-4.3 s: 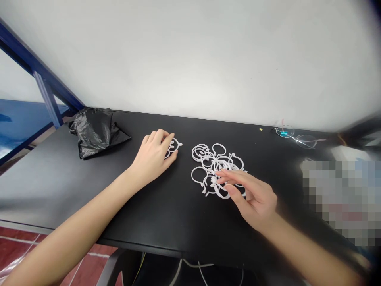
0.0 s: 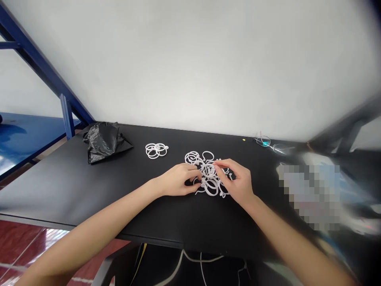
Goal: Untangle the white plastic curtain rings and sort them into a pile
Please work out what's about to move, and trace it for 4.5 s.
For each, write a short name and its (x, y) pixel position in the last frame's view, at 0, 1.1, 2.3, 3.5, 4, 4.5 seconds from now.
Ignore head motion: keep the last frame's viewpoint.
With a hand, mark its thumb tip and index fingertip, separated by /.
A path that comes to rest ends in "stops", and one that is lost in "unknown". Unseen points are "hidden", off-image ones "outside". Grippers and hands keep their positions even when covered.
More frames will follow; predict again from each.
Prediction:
white plastic curtain ring: (199, 185) (199, 173) (202, 175) (168, 145) (165, 145) (167, 141)
left hand: (200, 185)/(199, 183) (202, 181)/(202, 172) (209, 184)/(209, 171) (174, 149)/(175, 141) (168, 149)/(167, 145) (189, 178)/(188, 176)
right hand: (218, 167)/(214, 166) (211, 169)/(212, 166) (212, 177)/(207, 172) (219, 168)/(220, 155) (218, 170)/(214, 166) (218, 171)/(215, 167)

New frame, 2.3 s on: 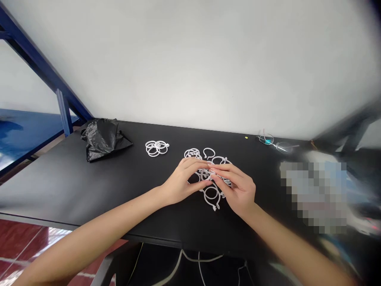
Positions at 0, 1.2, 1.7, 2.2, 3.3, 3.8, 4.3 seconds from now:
white plastic curtain ring: (204, 174) (168, 142) (165, 142) (168, 139) stops
white plastic curtain ring: hidden (193, 179) (193, 179) (193, 178) (204, 167) (197, 175) (168, 150)
left hand: (211, 183)/(212, 170) (175, 147)/(176, 138) (169, 147)/(167, 143) (190, 177)/(189, 175) (199, 165)/(192, 175) (208, 184)/(204, 170) (178, 153)/(172, 146)
right hand: (214, 176)/(210, 171) (222, 167)/(223, 153) (221, 169)/(217, 165) (221, 169)/(217, 165) (214, 176)/(214, 172) (210, 180)/(203, 179) (217, 173)/(211, 168)

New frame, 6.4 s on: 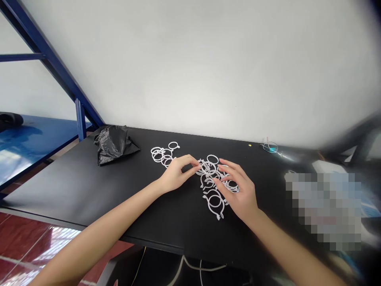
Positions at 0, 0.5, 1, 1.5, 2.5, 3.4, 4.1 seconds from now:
white plastic curtain ring: (202, 167) (202, 169) (203, 170) (174, 154) (178, 153) stops
white plastic curtain ring: hidden hidden hidden (201, 166) (203, 166) (208, 181) (202, 169)
left hand: (200, 167)/(200, 169) (206, 175)/(210, 174) (206, 175)/(209, 176) (173, 151)/(173, 155) (201, 170)/(200, 168) (214, 191)/(215, 183) (204, 177)/(200, 168)
right hand: (217, 180)/(217, 168) (212, 184)/(212, 170) (212, 183)/(211, 171) (217, 177)/(218, 163) (223, 174)/(220, 168) (217, 178)/(212, 175) (220, 173)/(216, 164)

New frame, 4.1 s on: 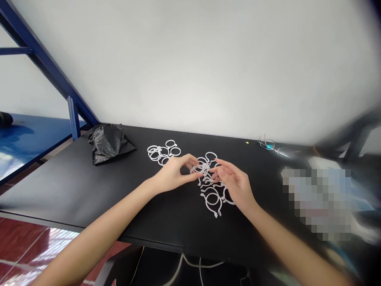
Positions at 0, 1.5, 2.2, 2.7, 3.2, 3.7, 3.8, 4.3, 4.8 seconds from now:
white plastic curtain ring: (199, 167) (166, 153) (166, 153) (166, 153) (166, 153) hidden hidden hidden hidden
white plastic curtain ring: hidden (197, 165) (195, 168) (201, 172) (200, 171) (172, 152) stops
left hand: (201, 175)/(198, 166) (198, 172)/(193, 170) (201, 172)/(199, 166) (209, 184)/(210, 168) (206, 179)/(206, 166) (176, 155)/(178, 146) (175, 155)/(178, 147) (176, 155)/(177, 150) (182, 158)/(185, 154)
right hand: (218, 171)/(214, 162) (225, 166)/(221, 168) (224, 167)/(220, 168) (213, 177)/(209, 176) (212, 178)/(210, 171) (217, 174)/(215, 168) stops

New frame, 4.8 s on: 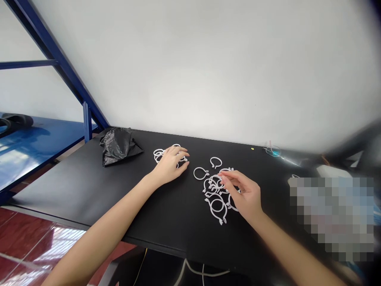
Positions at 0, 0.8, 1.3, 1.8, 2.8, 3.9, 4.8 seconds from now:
white plastic curtain ring: (200, 173) (208, 176) (208, 179) (169, 161) (159, 170) stops
white plastic curtain ring: (216, 162) (216, 162) (216, 162) (216, 162) (217, 163) (212, 178) (151, 161)
left hand: (188, 162)/(190, 158) (208, 183)/(205, 180) (209, 184)/(200, 177) (180, 166)/(178, 157) (211, 167)/(216, 163) (219, 186)/(221, 175) (157, 161)/(156, 156)
right hand: (224, 178)/(220, 175) (222, 178)/(217, 173) (221, 178)/(218, 177) (224, 177)/(223, 167) (233, 172)/(229, 169) (221, 181)/(217, 178) (227, 177)/(225, 171)

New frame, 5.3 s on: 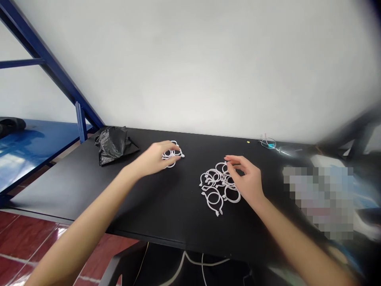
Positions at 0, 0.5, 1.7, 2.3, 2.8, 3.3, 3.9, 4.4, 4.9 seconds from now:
white plastic curtain ring: (221, 168) (223, 167) (221, 169) (216, 167) (214, 171) (211, 171) (142, 155) (145, 160) (145, 160)
left hand: (180, 157)/(181, 153) (205, 179)/(211, 176) (213, 180)/(211, 160) (213, 172)/(210, 170) (215, 179)/(212, 169) (215, 178)/(217, 170) (149, 160)/(145, 151) (161, 156)/(158, 150) (205, 170)/(205, 173)
right hand: (229, 164)/(225, 159) (227, 165)/(223, 166) (220, 170)/(215, 167) (222, 169)/(218, 164) (221, 169)/(218, 164) (220, 170)/(217, 168) (227, 166)/(223, 160) (227, 165)/(223, 161) (229, 163)/(225, 160)

